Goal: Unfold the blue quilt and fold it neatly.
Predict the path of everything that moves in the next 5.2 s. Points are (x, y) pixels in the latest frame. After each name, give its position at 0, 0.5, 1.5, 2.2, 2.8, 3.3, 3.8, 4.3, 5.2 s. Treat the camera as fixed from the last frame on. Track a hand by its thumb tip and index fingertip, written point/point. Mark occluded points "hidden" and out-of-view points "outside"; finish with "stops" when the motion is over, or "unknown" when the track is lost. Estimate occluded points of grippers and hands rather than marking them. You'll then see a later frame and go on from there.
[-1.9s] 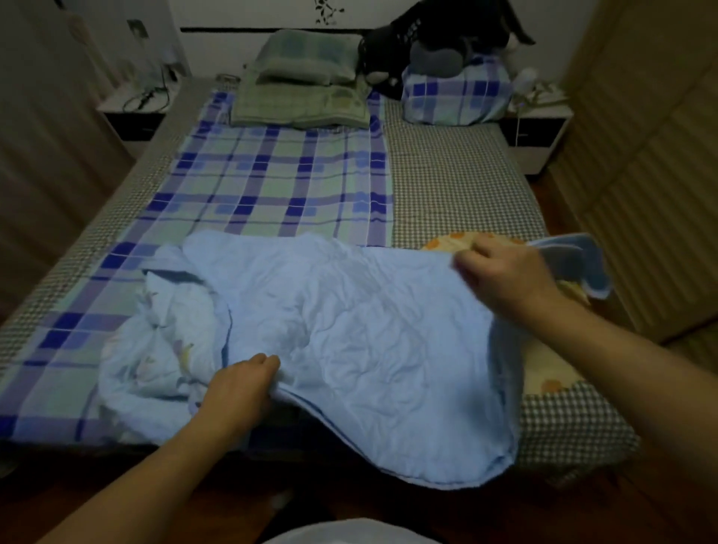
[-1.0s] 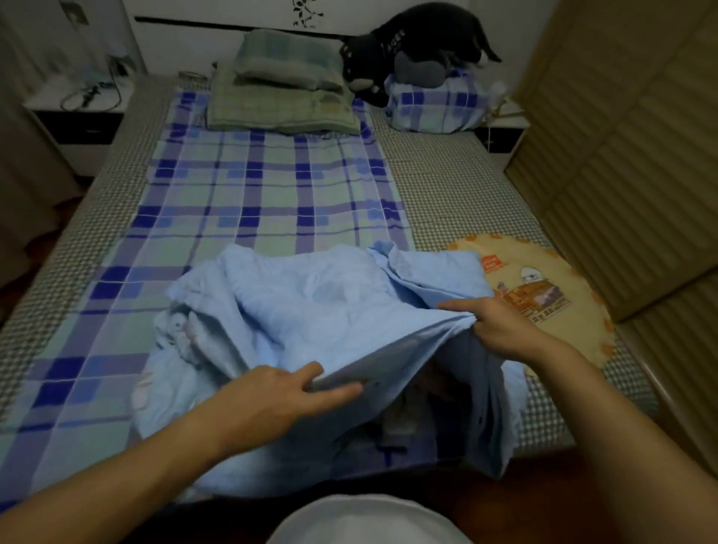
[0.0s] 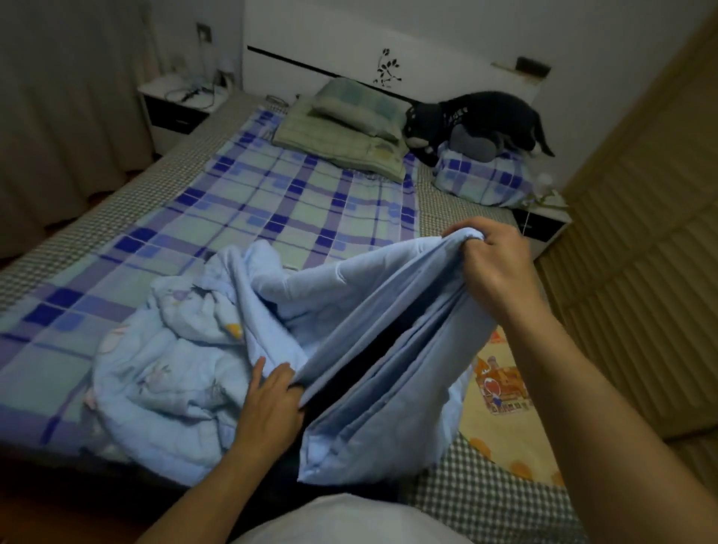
light blue quilt: (303, 342) (339, 272) (219, 317) (185, 305) (178, 279) (169, 320) (190, 309) (133, 303) (196, 224)
left hand: (290, 414)/(296, 406) (184, 246)/(207, 237) (138, 285)/(141, 302) (171, 367)/(173, 351) (97, 316)/(127, 279) (188, 287)/(168, 280) (138, 374)/(163, 354) (233, 279)/(221, 263) (35, 208)/(60, 217)
right hand: (473, 238)/(440, 235) (520, 131)/(499, 154) (369, 302)/(363, 306) (240, 345)/(235, 334) (342, 232)/(325, 228) (239, 246)/(229, 249) (319, 236)/(308, 246) (240, 244)/(254, 239) (346, 174)/(340, 193)

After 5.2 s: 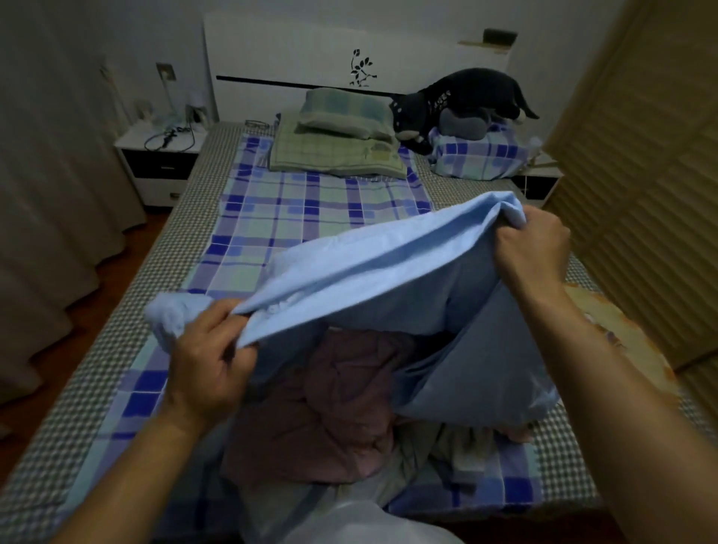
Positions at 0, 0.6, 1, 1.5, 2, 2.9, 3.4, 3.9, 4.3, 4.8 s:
light blue quilt: (387, 297) (355, 384) (341, 384) (400, 389) (443, 362) (364, 145) (296, 156) (365, 365) (349, 356) (335, 309)
left hand: (249, 325)/(252, 324) (277, 529)/(309, 472) (411, 416)/(400, 378) (389, 396)/(373, 393) (249, 447)/(255, 456) outside (143, 211)/(135, 204) (184, 500)/(178, 492) (202, 463)/(197, 471) (286, 359)/(289, 342)
right hand: (506, 216)/(501, 234) (435, 279)/(440, 293) (410, 291)/(418, 301) (464, 294)/(459, 304) (542, 251)/(519, 247) (603, 44)/(607, 46) (541, 264)/(521, 224) (443, 435)/(441, 427) (439, 442)/(437, 429) (318, 384)/(325, 345)

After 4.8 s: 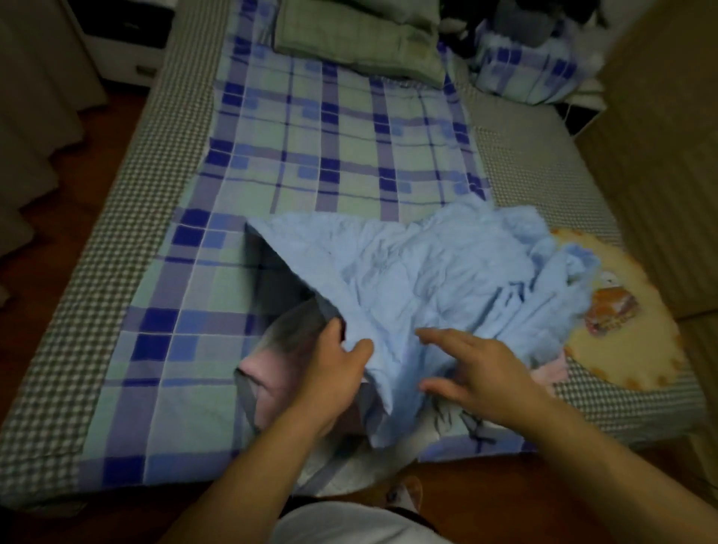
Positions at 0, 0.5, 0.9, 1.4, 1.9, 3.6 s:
light blue quilt: (432, 286) (450, 280) (447, 284) (447, 292) (428, 304) (422, 308)
left hand: (367, 342)/(369, 320) (390, 333)/(394, 323) (401, 346)/(397, 335) (402, 373)/(400, 370) (302, 354)/(305, 341) (190, 421)/(186, 435)
right hand: (420, 383)/(417, 329) (428, 320)/(433, 347) (410, 335)/(431, 356) (405, 355)/(424, 366) (392, 415)/(389, 366) (491, 412)/(478, 379)

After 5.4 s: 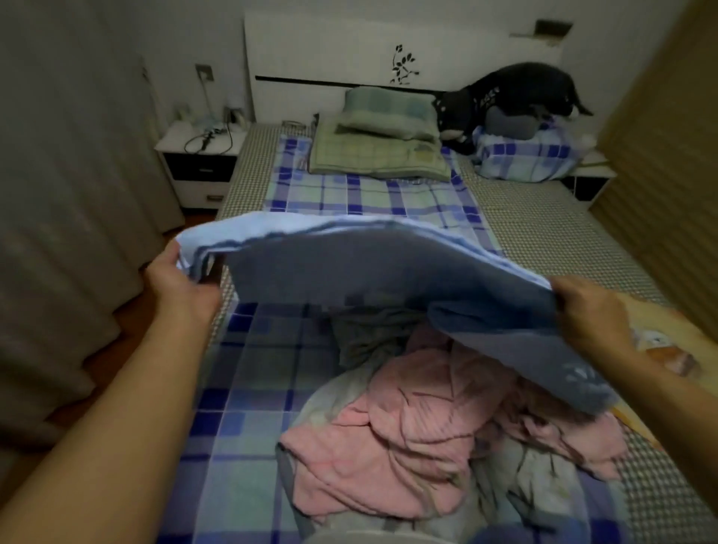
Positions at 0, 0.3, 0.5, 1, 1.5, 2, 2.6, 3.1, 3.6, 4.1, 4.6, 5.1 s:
light blue quilt: (404, 275) (398, 339) (409, 391) (454, 377) (486, 360) (609, 307) (536, 377) (479, 351) (420, 388) (408, 399) (411, 407) (408, 405)
left hand: (188, 239)/(205, 229) (173, 401)/(183, 392) (202, 474)/(205, 480) (376, 426)/(384, 411) (453, 411)/(448, 413) (319, 366)/(321, 365) (420, 518)/(398, 474) (353, 404)/(364, 392) (345, 478)/(356, 469) (341, 479)/(353, 484) (337, 481)/(349, 504) (330, 466)/(354, 489)
right hand: (557, 303)/(547, 286) (524, 417)/(519, 392) (525, 479)/(517, 459) (590, 487)/(595, 498) (600, 425)/(602, 422) outside (593, 309)/(583, 302) (386, 347)/(393, 337) (364, 472)/(365, 451) (417, 416)/(404, 421) (354, 491)/(347, 462) (357, 471)/(349, 457)

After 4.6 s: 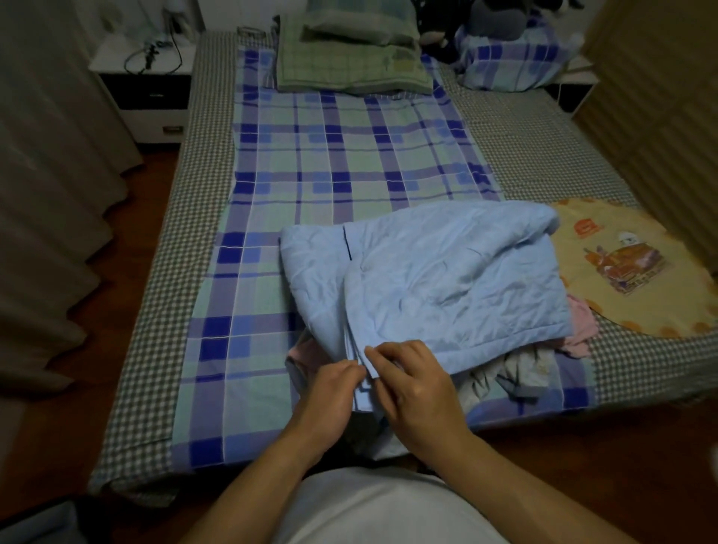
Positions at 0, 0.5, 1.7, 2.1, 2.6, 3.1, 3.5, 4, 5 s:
light blue quilt: (426, 292) (423, 291) (438, 272) (462, 260) (464, 264) (450, 274) (457, 267) (500, 271) (538, 278)
left hand: (362, 361)/(373, 381) (353, 352)/(379, 366) (415, 310)/(411, 286) (458, 278)/(447, 279) (430, 331)/(498, 301) (426, 359)/(443, 324) (439, 284)/(452, 270) (431, 291)/(424, 262) (481, 256)/(482, 210)
right hand: (380, 365)/(370, 345) (379, 352)/(369, 342) (457, 344)/(448, 309) (568, 295)/(580, 270) (602, 294)/(605, 266) (623, 266)/(612, 245) (597, 268)/(584, 251) (701, 238)/(680, 216) outside

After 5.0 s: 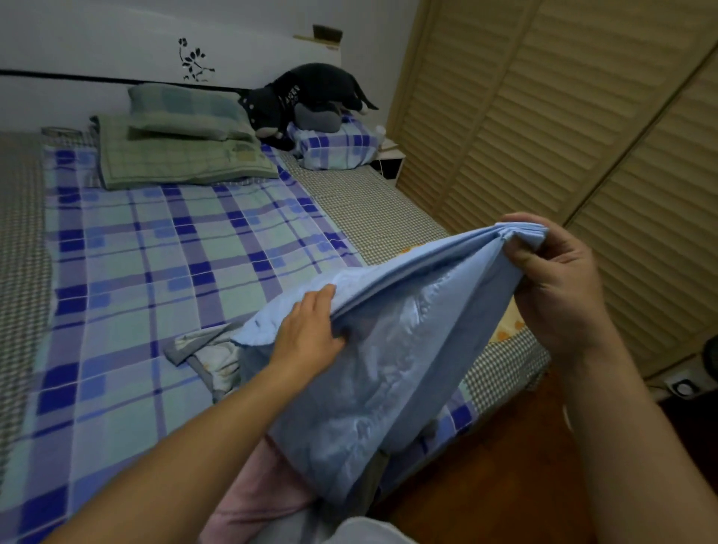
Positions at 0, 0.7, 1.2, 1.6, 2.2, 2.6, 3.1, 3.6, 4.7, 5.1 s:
light blue quilt: (381, 348) (370, 347) (363, 324) (361, 310) (475, 145) (461, 220) (473, 324) (467, 325) outside (412, 221)
left hand: (340, 332)/(330, 291) (312, 434)/(357, 377) (417, 383)/(375, 351) (335, 360)/(329, 348) (367, 139)/(337, 101) (353, 135)/(304, 159) (464, 392)/(462, 363) (404, 382)/(403, 338) outside (291, 255)/(284, 247)
right hand: (507, 239)/(500, 224) (485, 223)/(486, 212) (429, 174)/(418, 166) (405, 137)/(396, 128) outside outside (515, 214)/(512, 208) (524, 208)/(521, 201) outside (504, 156)/(499, 158)

